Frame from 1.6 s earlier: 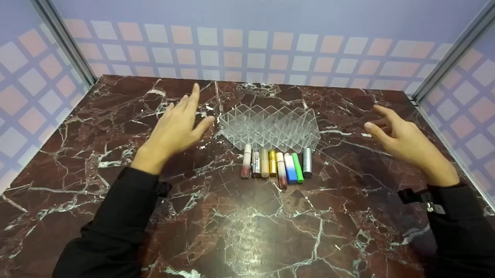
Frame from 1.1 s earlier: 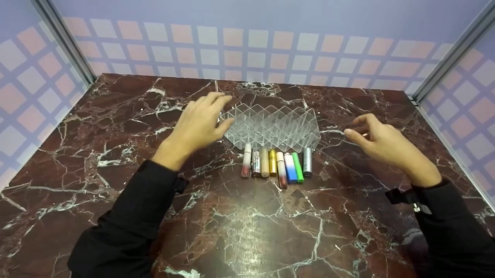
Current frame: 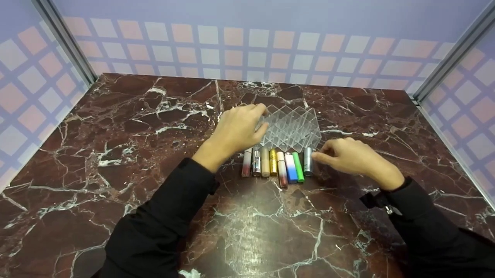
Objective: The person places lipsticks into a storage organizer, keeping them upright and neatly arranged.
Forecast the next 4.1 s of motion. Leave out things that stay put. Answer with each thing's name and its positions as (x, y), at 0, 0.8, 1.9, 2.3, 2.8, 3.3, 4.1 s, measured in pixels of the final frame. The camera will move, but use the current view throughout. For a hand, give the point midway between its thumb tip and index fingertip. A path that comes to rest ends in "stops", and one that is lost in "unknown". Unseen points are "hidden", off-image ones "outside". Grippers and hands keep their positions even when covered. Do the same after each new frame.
silver lipstick tube: (308, 161) (308, 161) (308, 159) (307, 149) (303, 138) (303, 144) (302, 146)
green lip balm tube: (298, 167) (298, 167) (298, 167) (298, 167) (307, 166) (311, 168) (307, 162)
left hand: (264, 118) (270, 128) (278, 139) (289, 144) (297, 130) stops
right hand: (313, 154) (311, 169) (316, 169) (310, 158) (303, 146) (299, 151) (297, 150)

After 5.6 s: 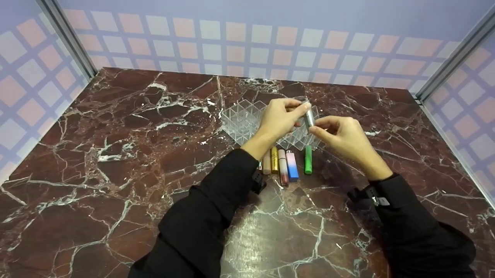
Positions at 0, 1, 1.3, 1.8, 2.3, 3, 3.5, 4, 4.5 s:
silver lipstick tube: (309, 115) (314, 112) (314, 113) (315, 115) (314, 117) (315, 120) (314, 123) stops
left hand: (305, 103) (314, 99) (314, 100) (317, 103) (316, 105) (316, 108) (315, 111) (315, 116) (315, 119)

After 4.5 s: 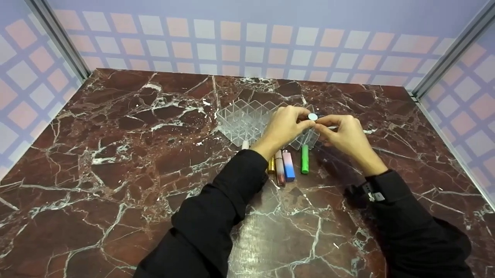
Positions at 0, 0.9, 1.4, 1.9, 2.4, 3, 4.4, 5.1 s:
left hand: (311, 118) (308, 122) (306, 123) (304, 125) (303, 121) (292, 111) (245, 139) (239, 142)
right hand: (310, 122) (313, 126) (313, 126) (313, 127) (314, 127) (311, 122) (257, 151) (246, 164)

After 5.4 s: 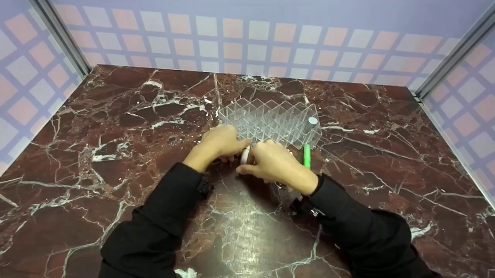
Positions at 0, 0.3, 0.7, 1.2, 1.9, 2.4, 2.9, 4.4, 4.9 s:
white and pink gradient lip gloss: (244, 158) (242, 161) (239, 163) (239, 164) (239, 163) (238, 157) (238, 148) (236, 107) (237, 102)
left hand: (240, 144) (237, 149) (233, 150) (232, 150) (233, 149) (233, 146) (234, 137) (233, 95) (230, 89)
right hand: (240, 168) (241, 172) (241, 177) (240, 179) (240, 179) (240, 174) (241, 162) (242, 125) (245, 118)

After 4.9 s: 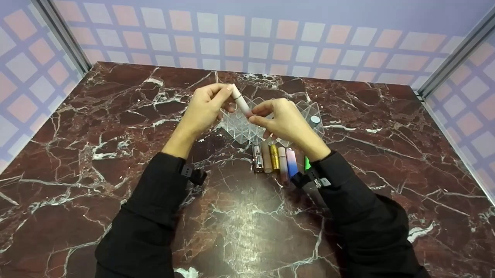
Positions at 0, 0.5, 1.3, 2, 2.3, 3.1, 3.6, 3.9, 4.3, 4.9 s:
white and pink gradient lip gloss: (241, 101) (242, 101) (239, 100) (237, 102) (237, 103) (235, 106) (236, 111) (236, 112) stops
left hand: (232, 88) (236, 86) (238, 85) (237, 88) (237, 90) (235, 95) (235, 100) (236, 102) (234, 104) (235, 108)
right hand: (247, 116) (245, 115) (236, 113) stops

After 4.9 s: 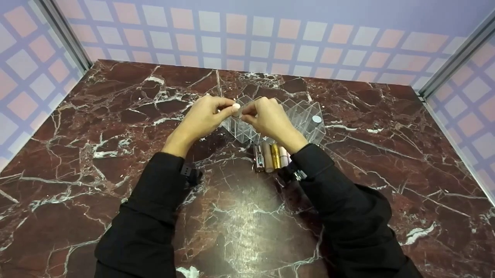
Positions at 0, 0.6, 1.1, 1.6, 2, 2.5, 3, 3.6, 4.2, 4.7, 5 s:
shiny chrome and brown lipstick: (259, 158) (259, 158) (259, 158) (259, 158) (259, 158) (259, 158) (259, 158) (253, 157) (250, 159) stops
left hand: (236, 107) (236, 107) (235, 106) (233, 109) (228, 111) (232, 123) (236, 139) (240, 146) stops
right hand: (239, 114) (238, 115) (238, 114) (238, 114) (244, 118) (254, 143) (257, 161) (254, 166) (252, 168) stops

